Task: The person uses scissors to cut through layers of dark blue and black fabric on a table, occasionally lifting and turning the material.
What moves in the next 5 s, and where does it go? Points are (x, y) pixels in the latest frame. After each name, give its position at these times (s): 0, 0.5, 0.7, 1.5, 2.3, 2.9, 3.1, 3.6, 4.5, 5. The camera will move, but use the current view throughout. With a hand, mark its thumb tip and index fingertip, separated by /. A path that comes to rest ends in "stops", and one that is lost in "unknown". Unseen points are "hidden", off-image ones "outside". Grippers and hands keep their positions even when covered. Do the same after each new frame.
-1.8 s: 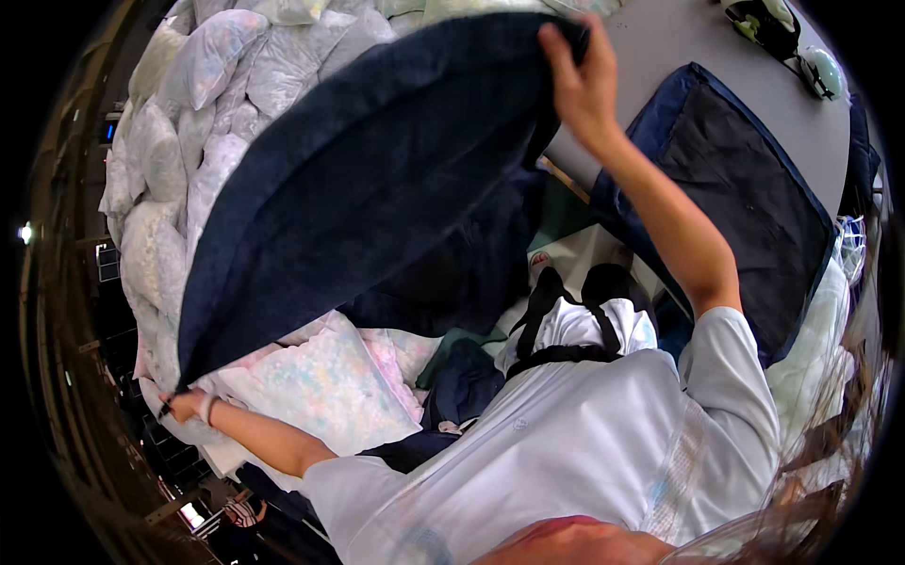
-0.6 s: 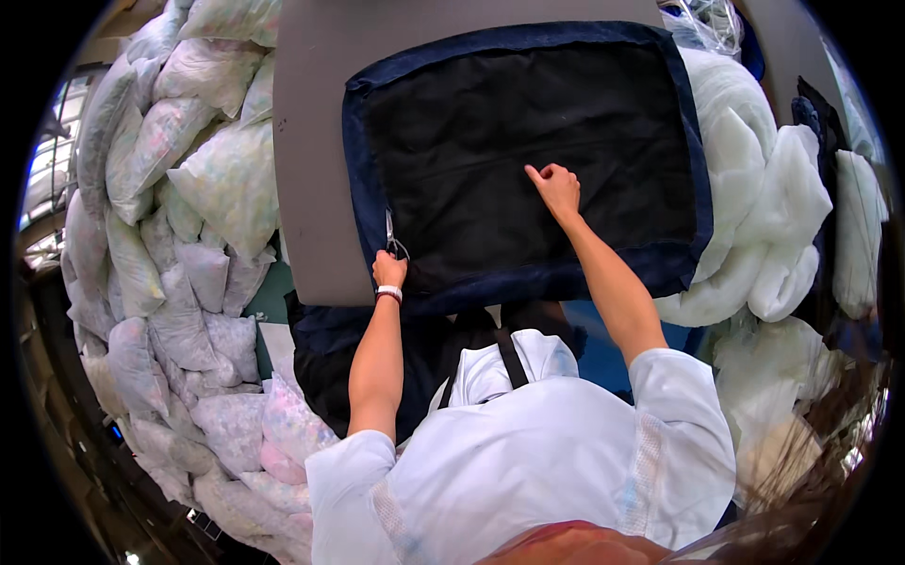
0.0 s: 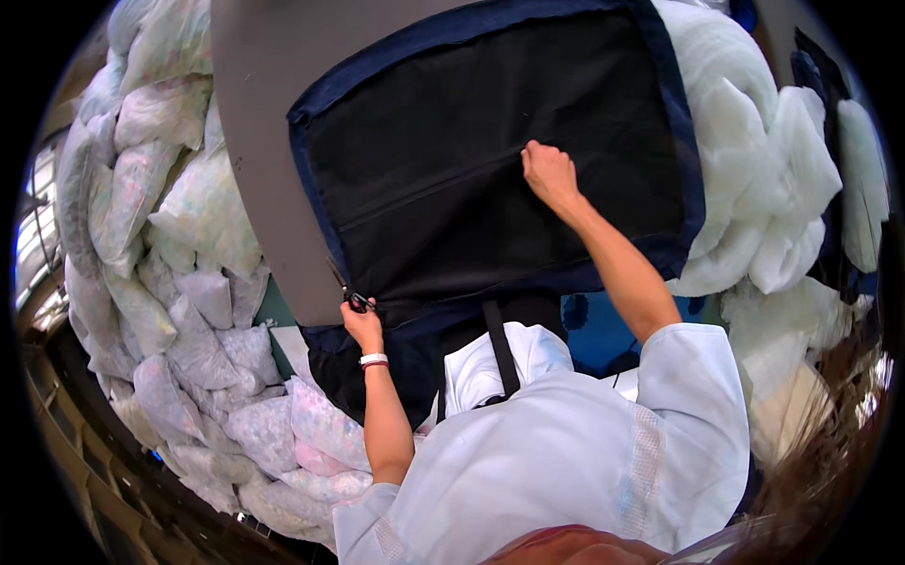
black-handled scissors: (349, 292) (350, 285) (353, 279) (332, 336) (316, 235) (317, 236) (316, 234) (321, 234) (531, 141) (613, 125)
navy and black fabric cover with stitched square: (495, 162) (494, 157) (497, 164) (463, 169) (465, 175) (464, 184) (465, 180) (463, 184) (477, 183) (510, 166)
left hand: (371, 295)/(357, 301) (369, 289)/(358, 296) (375, 281)/(365, 286) (338, 331)/(344, 334) (317, 246)/(307, 244) (322, 244)/(302, 247) (310, 248)/(305, 246) (308, 253)/(320, 246) (513, 162)/(508, 168) (601, 134)/(592, 139)
right hand: (533, 147)/(538, 151) (639, 119)/(642, 121) (615, 123)/(618, 128) (343, 218)/(348, 223) (342, 218)/(336, 221) (332, 227)/(328, 228) (327, 232)/(323, 239) stops

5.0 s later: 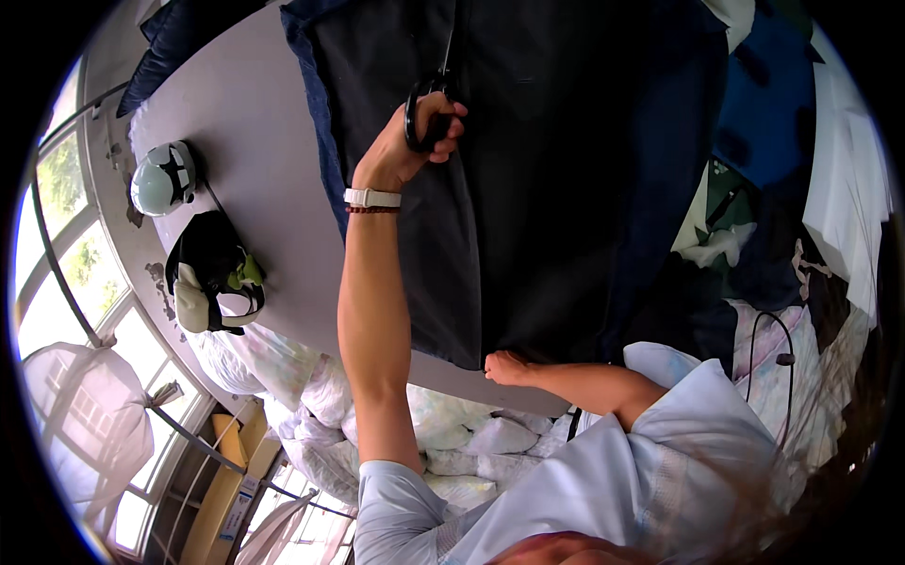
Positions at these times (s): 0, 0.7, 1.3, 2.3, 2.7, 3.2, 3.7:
black-handled scissors: (441, 82) (433, 60) (434, 145) (332, 467) (420, 505) (592, 432) (595, 337)
navy and black fabric cover with stitched square: (523, 162) (518, 173) (525, 178) (403, 363) (257, 466) (500, 232) (510, 225)
left hand: (452, 104)/(461, 112) (454, 73)/(460, 87) (447, 183)/(452, 181) (326, 448)/(330, 456) (418, 497)/(415, 499) (590, 415)/(589, 417) (624, 338)/(612, 339)
right hand: (484, 374)/(490, 373) (489, 367)/(495, 362) (495, 365)/(496, 361) (103, 79)/(111, 50) unknown

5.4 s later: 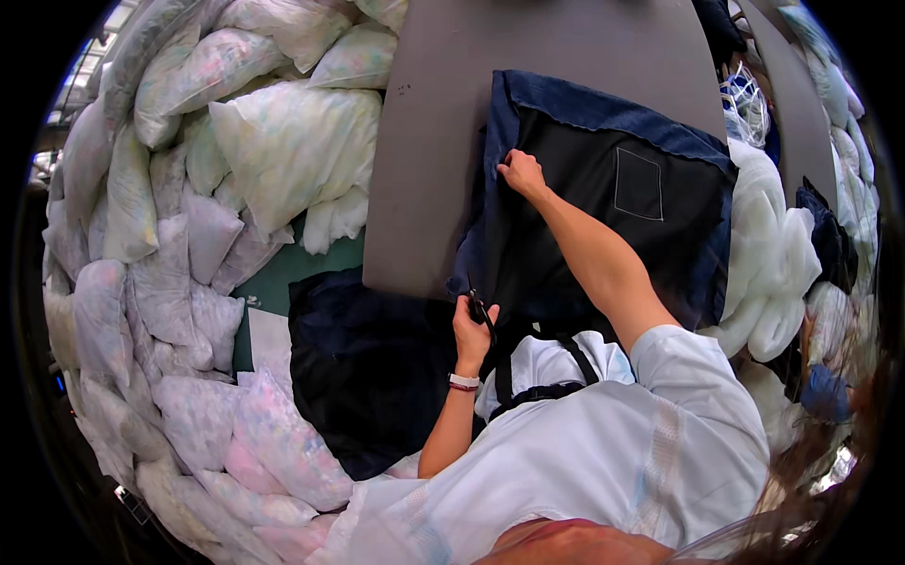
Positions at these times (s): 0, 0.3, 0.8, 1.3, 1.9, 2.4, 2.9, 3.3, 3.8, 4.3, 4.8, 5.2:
black-handled scissors: (477, 301) (445, 239) (503, 134) (484, 189) (477, 233) (443, 227) (606, 168) (622, 48) outside outside (352, 9) (794, 27)
navy and black fabric cover with stitched square: (594, 205) (576, 196) (600, 190) (598, 188) (593, 210) (605, 216) (686, 243) (676, 232) (691, 226) (629, 206) (705, 257) (697, 229)
left hand: (500, 304)/(481, 304) (471, 245)/(452, 242) (528, 138)/(512, 134) (510, 197)/(492, 195) (497, 242)/(482, 236) (442, 234)/(440, 227) (615, 199)/(615, 187) (640, 61)/(628, 58) outside outside outside (775, 46)/(774, 31)
right hand: (500, 161)/(511, 159) (512, 167)/(514, 165) (527, 174)/(532, 172) (514, 271)/(515, 265) (542, 238)/(536, 254) (651, 232)/(652, 228) (602, 262)/(617, 263) (606, 273)/(610, 270) (686, 264)/(671, 260) (665, 291)/(651, 289) (736, 334)/(733, 317) (632, 259)/(627, 249)

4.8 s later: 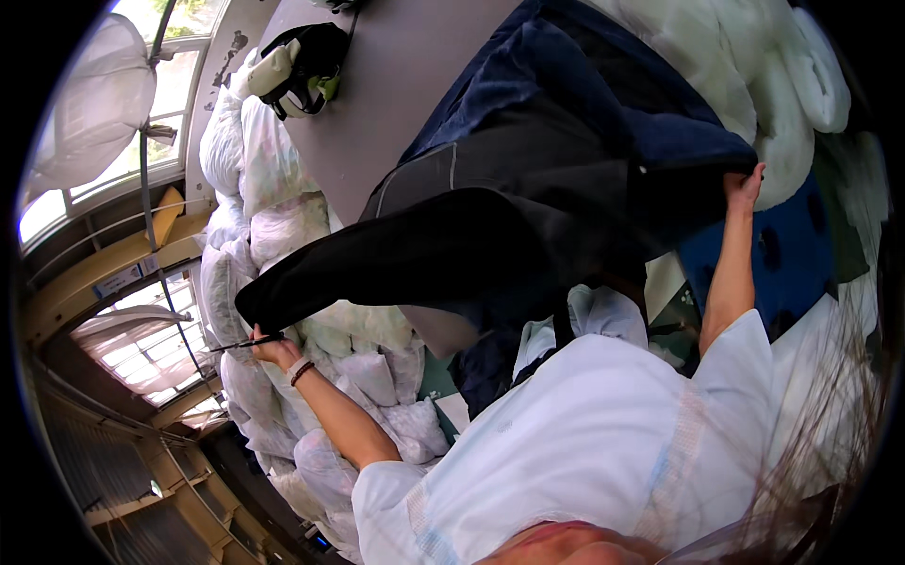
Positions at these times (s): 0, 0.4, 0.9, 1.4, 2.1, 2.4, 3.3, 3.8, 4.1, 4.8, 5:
black-handled scissors: (252, 342) (197, 316) (161, 372) (153, 387) (342, 341) (428, 264) (325, 482) (373, 331) (484, 328) (443, 377) (445, 384)
navy and black fabric cover with stitched square: (509, 205) (461, 209) (384, 245) (361, 221) (454, 210) (488, 189) (470, 335) (445, 239) (478, 227) (449, 284) (437, 295)
left hand: (254, 320)/(254, 323) (213, 295)/(206, 288) (178, 356)/(169, 341) (180, 376)/(150, 344) (346, 324)/(349, 327) (444, 266)/(430, 272) (334, 461)/(333, 467) (382, 317)/(378, 325) (494, 330)/(482, 337) (469, 379)/(453, 374) (458, 378)/(456, 381)
right hand: (758, 154)/(736, 137) (539, 222)/(529, 218) (386, 217)/(385, 211) (375, 197)/(374, 190) (504, 171)/(499, 157) (477, 305)/(463, 295) (534, 204)/(537, 201) (563, 15)/outside (543, 276)/(539, 266) (491, 352)/(494, 345) (438, 302)/(440, 305)

